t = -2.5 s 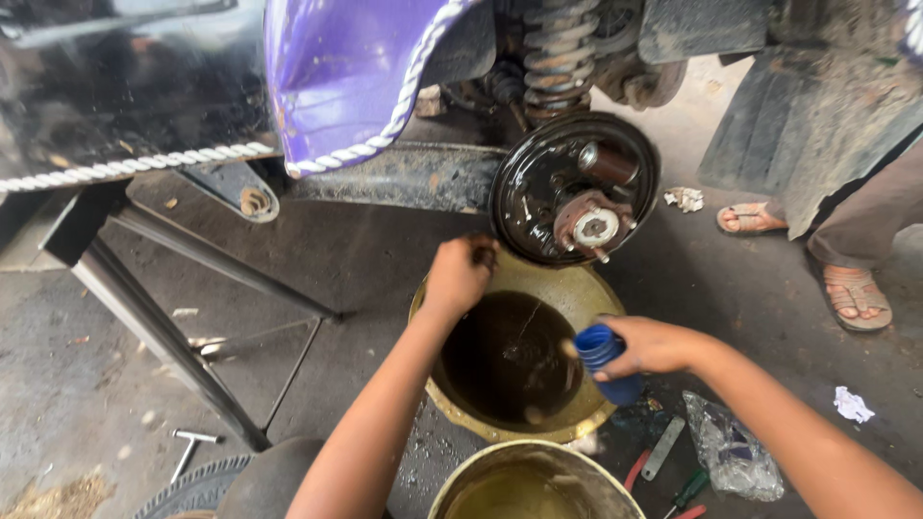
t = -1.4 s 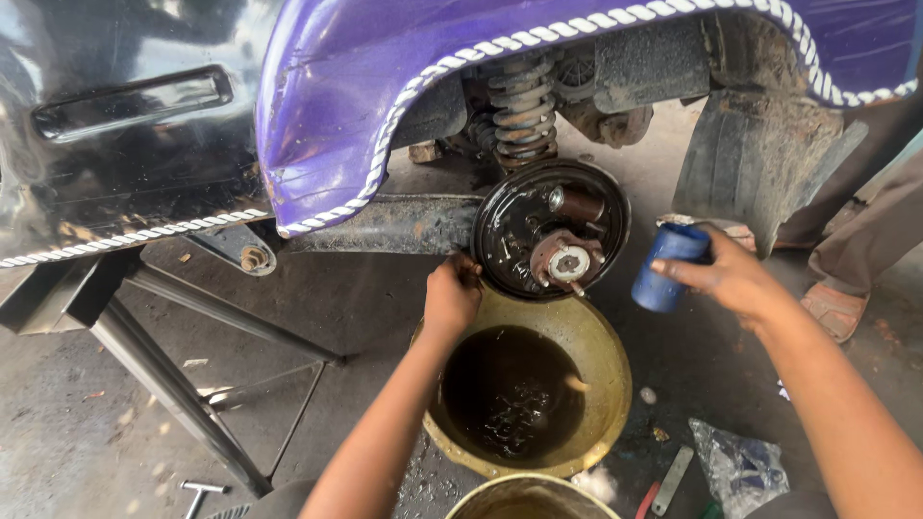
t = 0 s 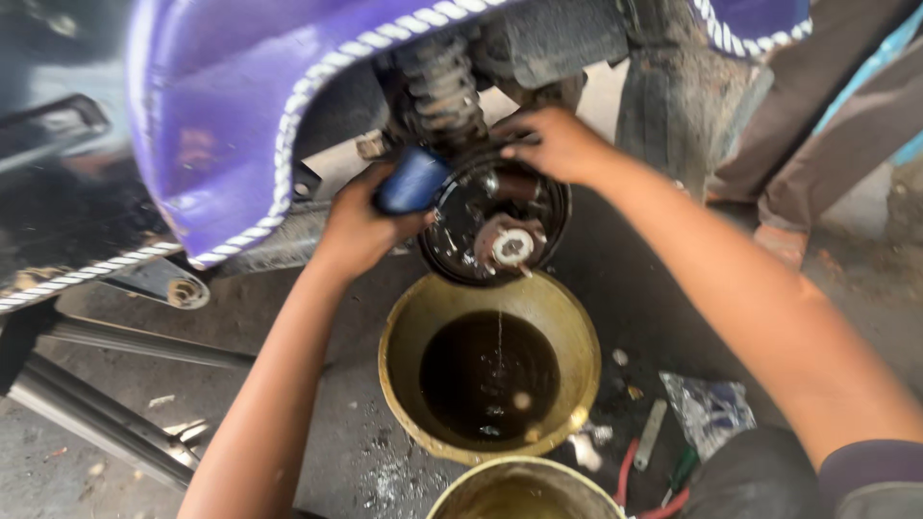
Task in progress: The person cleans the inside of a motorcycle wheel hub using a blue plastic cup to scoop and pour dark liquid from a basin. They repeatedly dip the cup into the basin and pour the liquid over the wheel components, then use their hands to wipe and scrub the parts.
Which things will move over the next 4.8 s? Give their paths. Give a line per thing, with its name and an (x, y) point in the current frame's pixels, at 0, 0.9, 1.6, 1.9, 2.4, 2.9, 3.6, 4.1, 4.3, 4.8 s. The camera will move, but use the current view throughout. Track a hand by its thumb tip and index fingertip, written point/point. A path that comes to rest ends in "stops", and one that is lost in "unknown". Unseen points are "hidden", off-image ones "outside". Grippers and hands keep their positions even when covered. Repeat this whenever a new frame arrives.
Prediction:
blue plastic cup: (411, 183) (396, 231) (379, 247) (379, 254) (370, 254) (375, 256) (386, 265) (373, 263) (377, 267) (361, 265)
left hand: (430, 223)/(409, 172) (421, 263)/(389, 232) (402, 279)/(373, 244) (401, 288)/(372, 255) (393, 286)/(367, 250) (397, 285)/(370, 250) (407, 297)/(381, 260) (391, 296)/(365, 261) (395, 300)/(371, 263) (388, 294)/(363, 262)
right hand: (502, 156)/(493, 134) (560, 246)/(560, 245) (577, 207)/(577, 207) (571, 168)/(576, 167) (571, 238)/(564, 246) (570, 182)/(578, 187) (458, 337)/(458, 339) (542, 129)/(538, 119) (497, 150)/(496, 135) (581, 174)/(583, 174)

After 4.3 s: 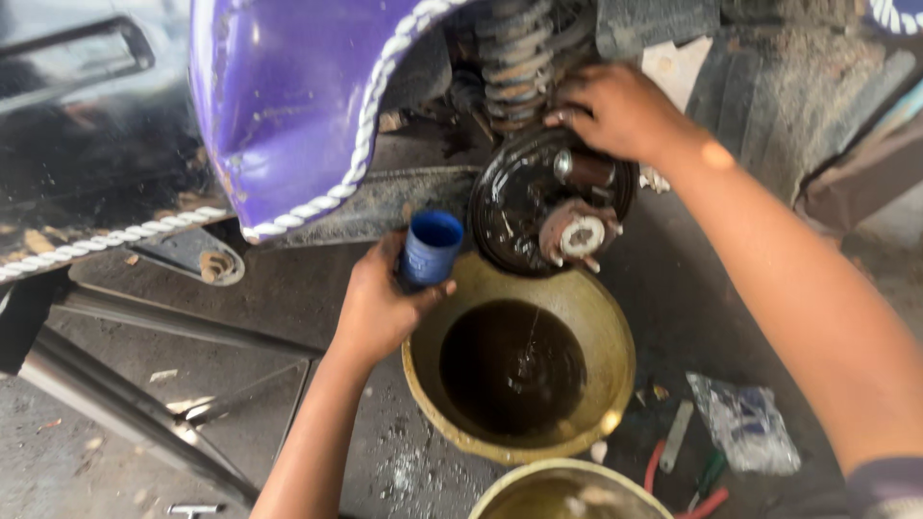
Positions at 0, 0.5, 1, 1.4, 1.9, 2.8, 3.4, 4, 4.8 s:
blue plastic cup: (431, 248) (414, 245) (417, 232) (420, 231) (405, 229) (432, 250) (435, 250) (458, 247) (440, 253)
left hand: (452, 285)/(424, 243) (444, 279)/(415, 243) (447, 270)/(413, 236) (452, 266)/(417, 231) (438, 262)/(398, 225) (456, 285)/(426, 247) (459, 282)/(430, 245) (474, 276)/(431, 232) (462, 287)/(429, 243)
right hand: (558, 122)/(557, 105) (641, 152)/(640, 152) (592, 251)/(592, 237) (575, 264)/(556, 260) (430, 289)/(428, 294) (502, 152)/(561, 118) (519, 154)/(543, 106) (517, 159)/(548, 100) (548, 131)/(555, 119)

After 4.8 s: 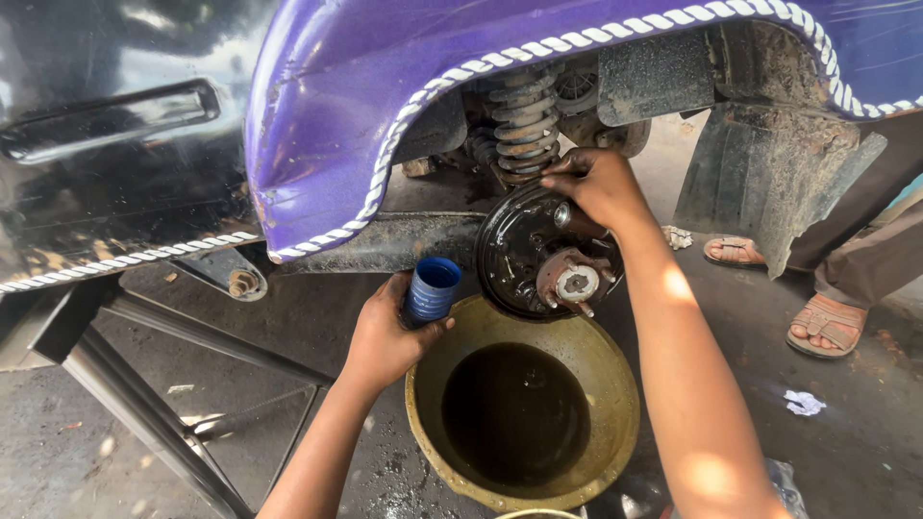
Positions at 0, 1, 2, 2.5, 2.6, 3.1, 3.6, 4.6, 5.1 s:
blue plastic cup: (433, 290) (426, 290) (428, 281) (424, 280) (424, 284) (418, 290) (412, 284) (415, 274) (399, 264)
left hand: (450, 323)/(424, 280) (444, 325)/(420, 281) (445, 316)/(425, 282) (443, 316)/(418, 280) (442, 318)/(416, 282) (438, 326)/(412, 285) (432, 321)/(403, 279) (436, 313)/(409, 271) (423, 299)/(390, 261)
right hand: (545, 186)/(552, 176) (610, 189)/(595, 172) (602, 328)/(592, 325) (587, 179)/(585, 190) (594, 180)/(587, 189) (617, 194)/(603, 201) (636, 224)/(627, 219) (563, 308)/(580, 293) (428, 287)/(416, 285)

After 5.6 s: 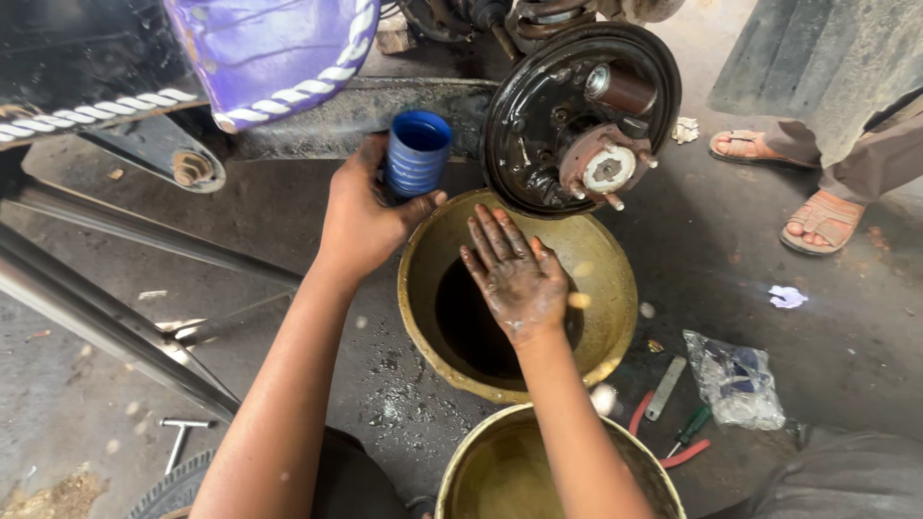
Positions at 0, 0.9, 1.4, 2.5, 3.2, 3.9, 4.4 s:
blue plastic cup: (417, 153) (529, 79) (556, 104) (453, 214) (463, 216) (477, 228) (473, 228)
left hand: (443, 196)/(409, 149) (549, 127)/(508, 77) (582, 125)/(527, 115) (479, 252)/(446, 217) (483, 248)/(450, 208) (489, 262)/(460, 213) (484, 261)/(455, 211)
right hand: (537, 237)/(499, 211) (579, 91)/(576, 6) (574, 57)/(586, 30) (679, 109)/(665, 101) (609, 189)/(581, 186) (584, 191)/(574, 182) (637, 175)/(631, 176)

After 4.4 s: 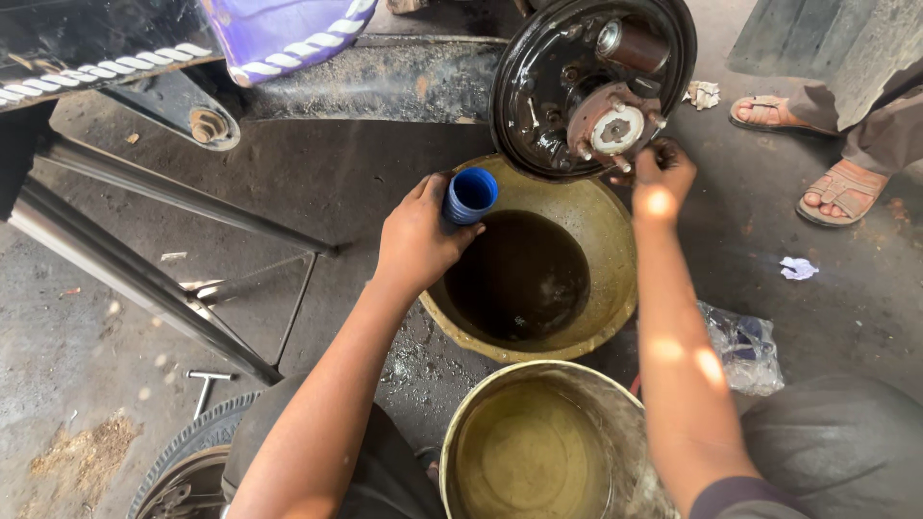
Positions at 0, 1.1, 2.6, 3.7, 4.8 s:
blue plastic cup: (470, 196) (493, 207) (488, 211) (512, 299) (508, 292)
small thin metal scraper: hidden hidden (535, 291) (584, 279) (643, 146)
left hand: (480, 229)/(451, 179) (501, 240)/(473, 201) (501, 239)/(479, 200) (506, 325)/(499, 281) (510, 144)/(513, 127)
right hand: (642, 146)/(636, 147) (691, 334)/(685, 332) (547, 295)/(546, 262) (584, 282)/(587, 278) (636, 154)/(644, 141)

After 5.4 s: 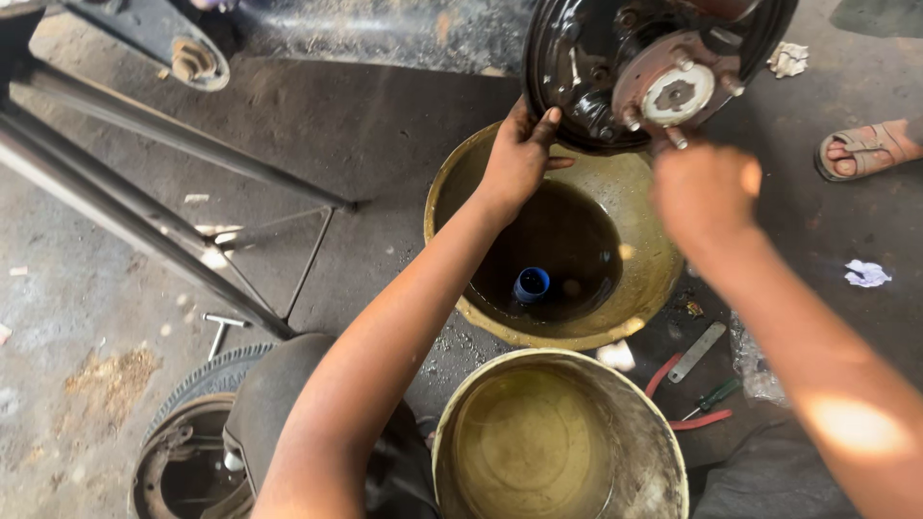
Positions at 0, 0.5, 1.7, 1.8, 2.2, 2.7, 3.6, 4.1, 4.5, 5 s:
left hand: (556, 109)/(556, 86) (558, 110)/(555, 84) (575, 108)/(575, 83) (576, 108)/(574, 81) (576, 109)/(574, 82) (574, 109)/(577, 94) (576, 108)/(577, 86) (574, 104)/(574, 85) (571, 108)/(569, 87) (566, 106)/(563, 81)
right hand: (665, 169)/(671, 165) (691, 169)/(697, 168) (711, 166)/(719, 159) (723, 162)/(731, 156) (718, 163)/(730, 154) (680, 178)/(692, 169) (681, 174)/(691, 167) (734, 144)/(729, 143) (719, 158)/(721, 154) (672, 172)/(682, 168)

